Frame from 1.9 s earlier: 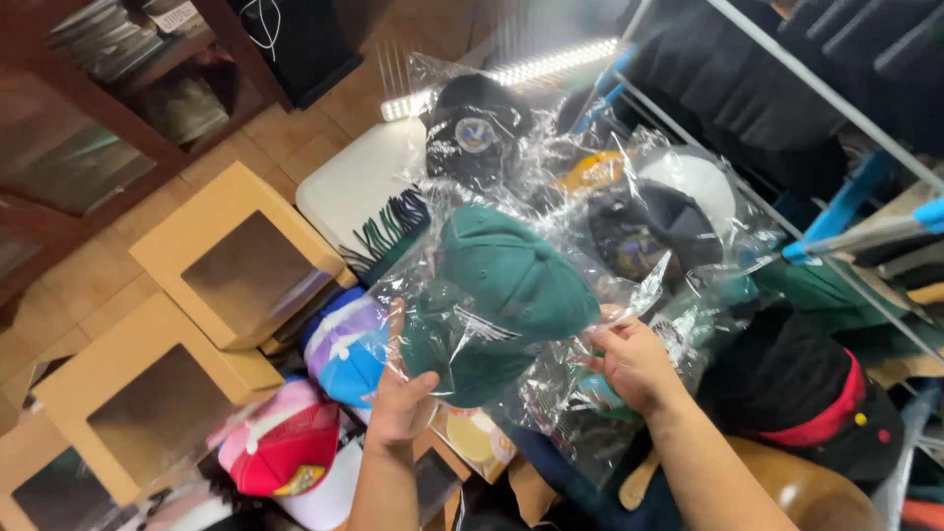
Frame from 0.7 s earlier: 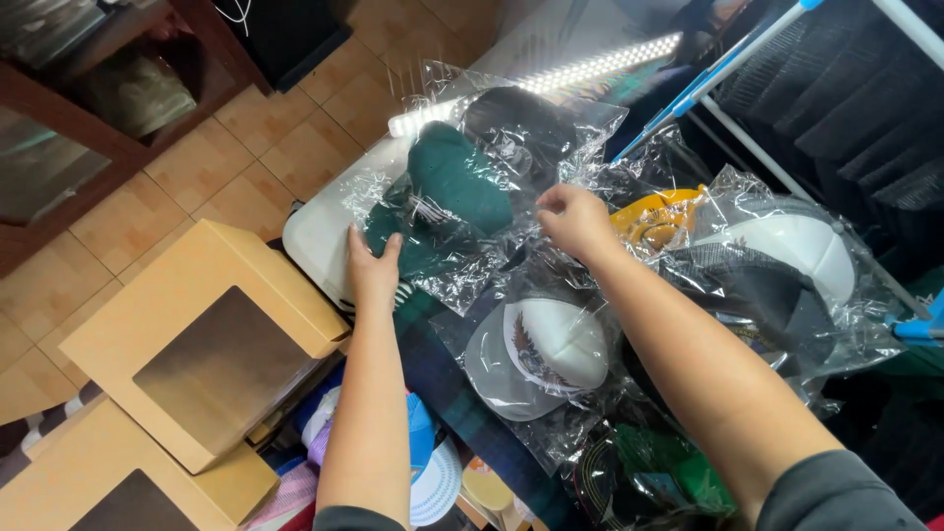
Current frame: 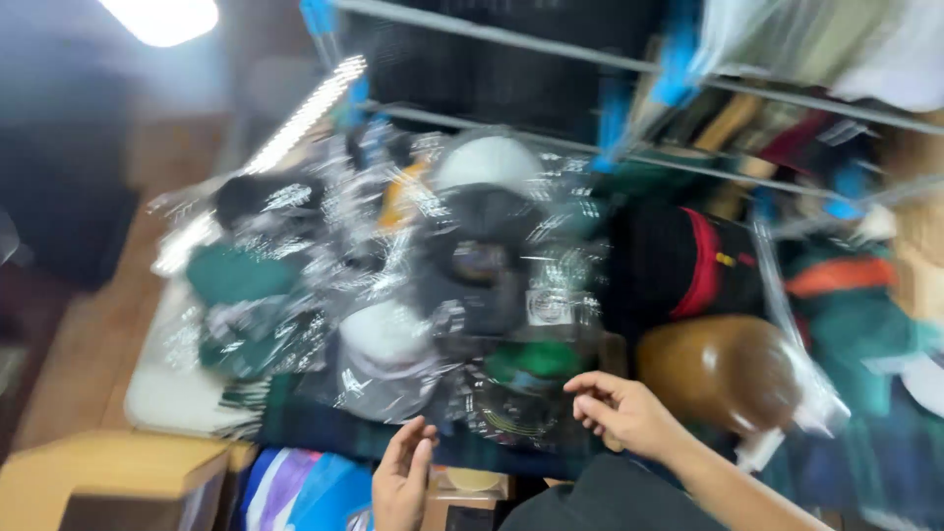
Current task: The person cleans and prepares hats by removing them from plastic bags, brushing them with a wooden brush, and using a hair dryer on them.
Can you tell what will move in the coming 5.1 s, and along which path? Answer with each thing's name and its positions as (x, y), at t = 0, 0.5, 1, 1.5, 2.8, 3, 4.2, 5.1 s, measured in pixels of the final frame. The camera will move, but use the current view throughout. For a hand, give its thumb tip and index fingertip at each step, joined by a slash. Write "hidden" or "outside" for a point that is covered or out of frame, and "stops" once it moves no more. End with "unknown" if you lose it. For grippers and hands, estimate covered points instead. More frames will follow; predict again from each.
clear plastic bag: hidden (775, 309) (775, 309) (775, 309) (941, 310) outside outside outside
stack of clear plastic bags: (797, 332) (797, 332) (797, 332) (797, 332) (749, 319) (784, 331) (904, 355) (904, 355)
left hand: (427, 440)/(424, 417) (713, 363)/(716, 341) (897, 425)/(890, 407) (804, 390)/(792, 352) (713, 354)/(708, 331) (746, 364)/(738, 340) outside (791, 457)/(781, 443)
right hand: (579, 403)/(565, 393) (811, 463)/(792, 444) (919, 449)/(895, 437) (878, 413)/(866, 392) outside outside outside outside

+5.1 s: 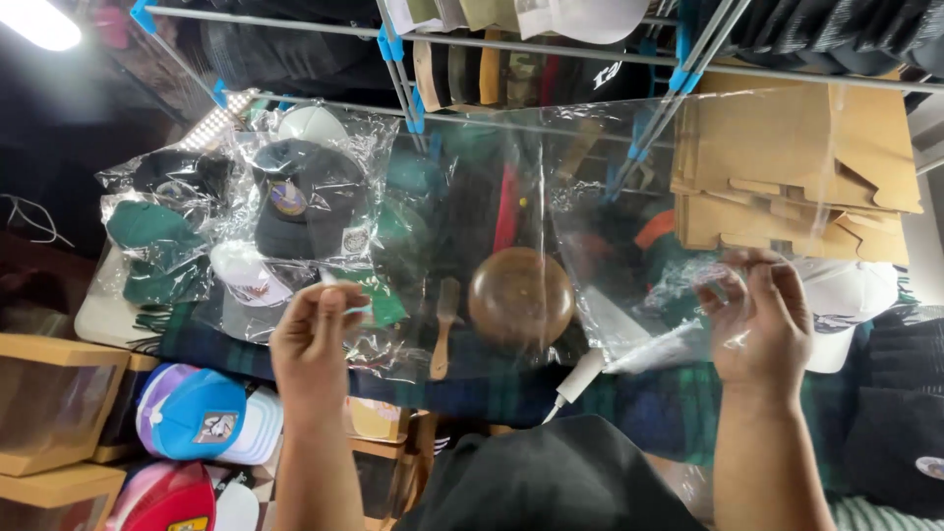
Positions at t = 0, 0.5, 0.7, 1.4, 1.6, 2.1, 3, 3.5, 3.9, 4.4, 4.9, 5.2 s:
clear plastic bag: (553, 236) (521, 252) (529, 249) (518, 262) (506, 269) (493, 278) (508, 283) (510, 271) (508, 273) (500, 274) (502, 276) (516, 284)
left hand: (343, 297)/(360, 296) (321, 273)/(329, 268) (351, 285)/(350, 266) (331, 305)/(336, 308) (322, 301)/(325, 300) (315, 299)/(318, 297) (315, 310)/(317, 310) (315, 309)/(319, 308) (318, 309)/(324, 313) (320, 309)/(323, 300) (321, 303)/(324, 300) (313, 300)/(320, 305)
right hand: (754, 270)/(745, 266) (692, 290)/(686, 294) (706, 291)/(707, 290) (722, 265)/(718, 264) (706, 261)/(706, 263) (716, 272)/(712, 268) (713, 268)/(705, 286) (725, 282)/(726, 265) (722, 282)/(728, 274) (717, 285)/(718, 280) (714, 292)/(719, 289) (722, 289)/(714, 281)

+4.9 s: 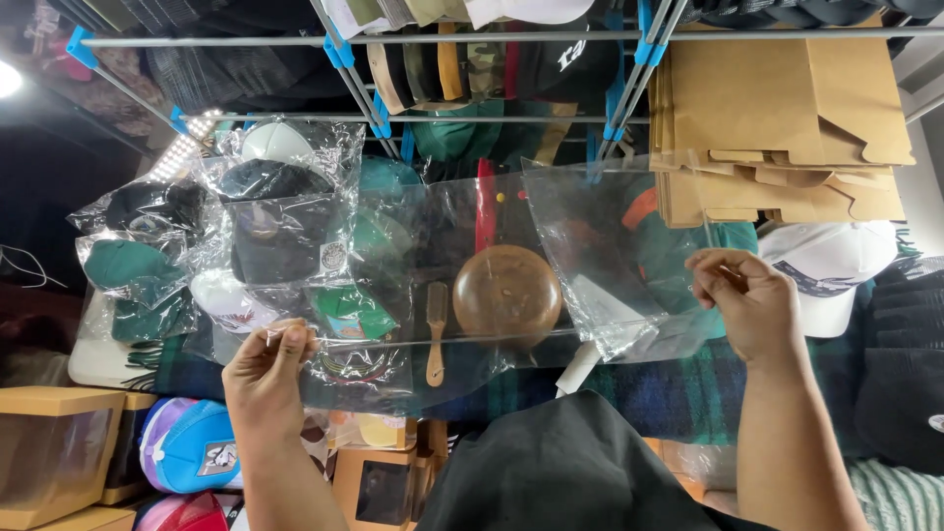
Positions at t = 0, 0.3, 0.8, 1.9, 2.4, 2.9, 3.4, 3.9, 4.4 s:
clear plastic bag: (479, 280) (493, 289) (479, 318) (473, 321) (511, 304) (533, 270) (518, 306) (560, 297) (588, 149)
left hand: (295, 331)/(298, 327) (284, 331)/(292, 333) (324, 322)/(328, 331) (310, 331)/(317, 334) (316, 334)/(325, 345) (301, 314)/(268, 286) (434, 345)/(419, 296) (593, 318)/(590, 313) (515, 210)/(547, 149)
right hand: (702, 273)/(706, 269) (708, 270)/(699, 262) (652, 287)/(647, 276) (625, 301)/(618, 294) (741, 276)/(717, 274) (779, 282)/(747, 246) (542, 375)/(539, 393) (617, 425)/(606, 407) (721, 332)/(720, 332)

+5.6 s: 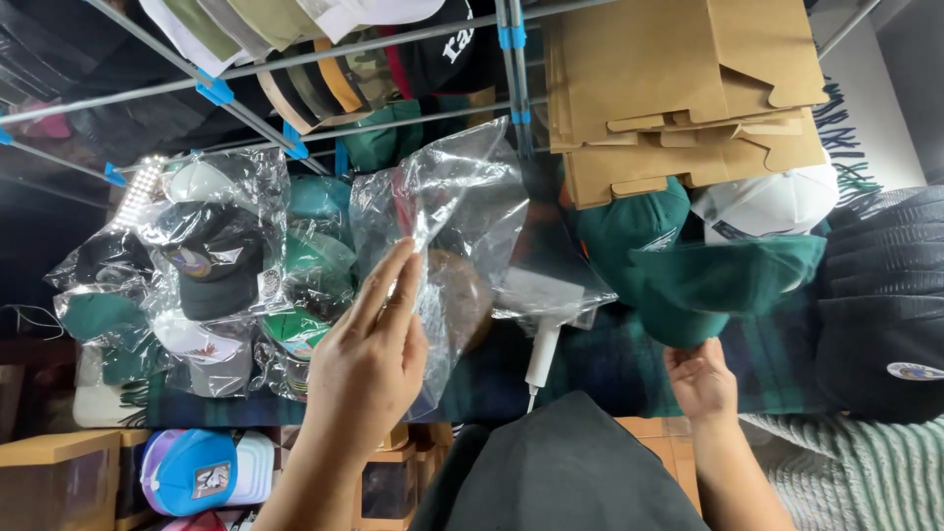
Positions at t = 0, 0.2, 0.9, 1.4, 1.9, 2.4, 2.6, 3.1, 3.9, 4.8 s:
green cap with eagle logo: (715, 288) (794, 299) (585, 244) (603, 266) (611, 268) (520, 265) (529, 261) (536, 256) (510, 275) (501, 231)
clear plastic bag: (435, 251) (410, 251) (399, 230) (410, 239) (424, 244) (447, 227) (456, 226) (493, 203) (497, 231) (447, 208)
left hand: (413, 311)/(416, 254) (409, 317)/(414, 260) (438, 298)/(422, 223) (517, 306)/(517, 228) (567, 350)/(597, 286) (584, 378)/(623, 328) (564, 383)/(597, 335) (546, 404)/(545, 373) (508, 420)/(505, 429) (476, 344)/(466, 305)
right hand: (711, 334)/(705, 330) (788, 337)/(773, 288) (657, 329)/(665, 262) (666, 331)/(671, 273) (712, 344)/(702, 305) (622, 337)/(621, 342) (640, 323)/(627, 326) (644, 307)/(628, 269) (608, 322)/(590, 285) (646, 371)/(653, 361)

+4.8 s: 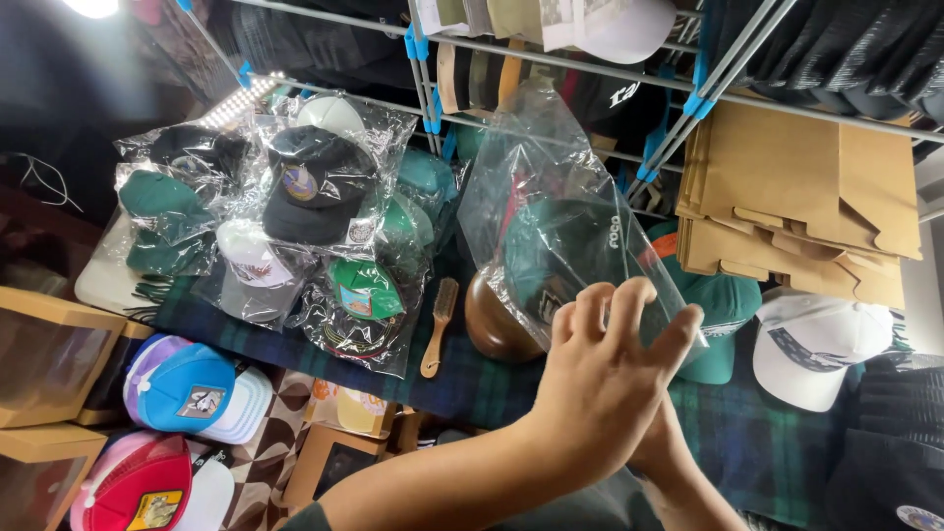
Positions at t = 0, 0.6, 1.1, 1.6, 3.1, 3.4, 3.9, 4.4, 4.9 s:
green cap with eagle logo: (578, 268) (595, 271) (630, 291) (622, 280) (525, 310) (507, 313) (567, 341) (550, 343) (548, 341)
clear plastic bag: (568, 229) (577, 241) (630, 298) (633, 269) (551, 318) (562, 337) (616, 374) (597, 377) (601, 375)
left hand: (667, 348)/(699, 308) (650, 345)/(674, 329) (773, 507)/(783, 484) (579, 345)/(551, 298) (404, 272)/(400, 237) (425, 293)/(429, 261) (505, 293)/(511, 276) (490, 293)/(484, 283) (493, 311)/(486, 292)
right hand: (667, 444)/(672, 437) (692, 390)/(682, 409) (684, 326)/(658, 352) (677, 345)/(664, 319) (634, 338)/(627, 308) (625, 359)/(621, 326) (634, 380)/(649, 379) (601, 388)/(602, 397) (604, 375)/(611, 384)

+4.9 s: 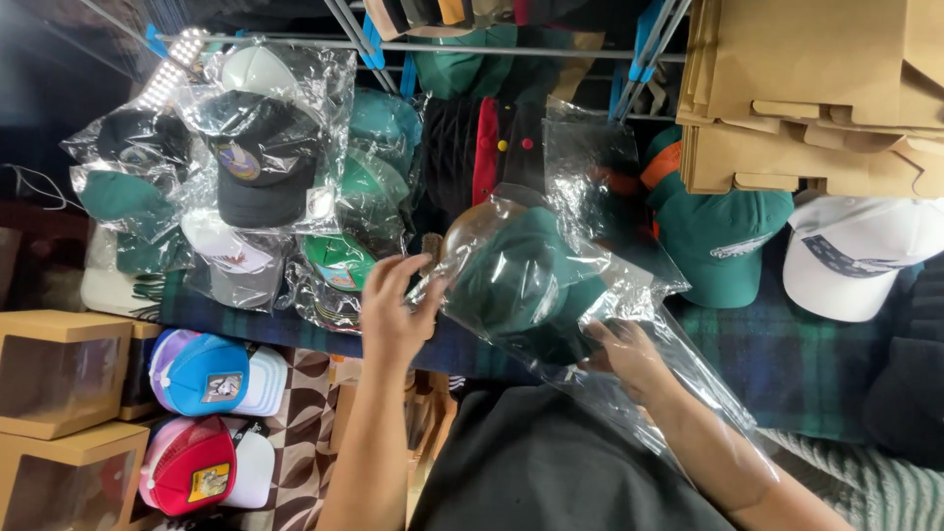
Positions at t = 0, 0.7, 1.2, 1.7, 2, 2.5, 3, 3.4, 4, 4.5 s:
green cap with eagle logo: (531, 288) (542, 286) (532, 289) (533, 299) (547, 317) (617, 322) (557, 293) (522, 270) (380, 319) (475, 240)
clear plastic bag: (583, 324) (605, 337) (592, 336) (603, 343) (631, 348) (764, 256) (628, 178) (548, 136) (401, 287) (506, 223)
left hand: (449, 278)/(438, 257) (521, 272)/(526, 246) (522, 284)/(531, 245) (629, 265)/(640, 221) (645, 280)/(636, 267) (596, 219)/(595, 223) (457, 219)/(460, 177) (386, 237)/(373, 195) (368, 246)/(363, 249) (294, 228)/(270, 185)
right hand: (591, 319)/(604, 323) (697, 413)/(692, 409) (517, 403)/(521, 368) (543, 377)/(548, 369) (593, 385)/(588, 374) (748, 348)/(732, 331) (741, 267)/(789, 233) (738, 261)/(753, 218) (574, 389)/(591, 272) (560, 292)/(561, 261)

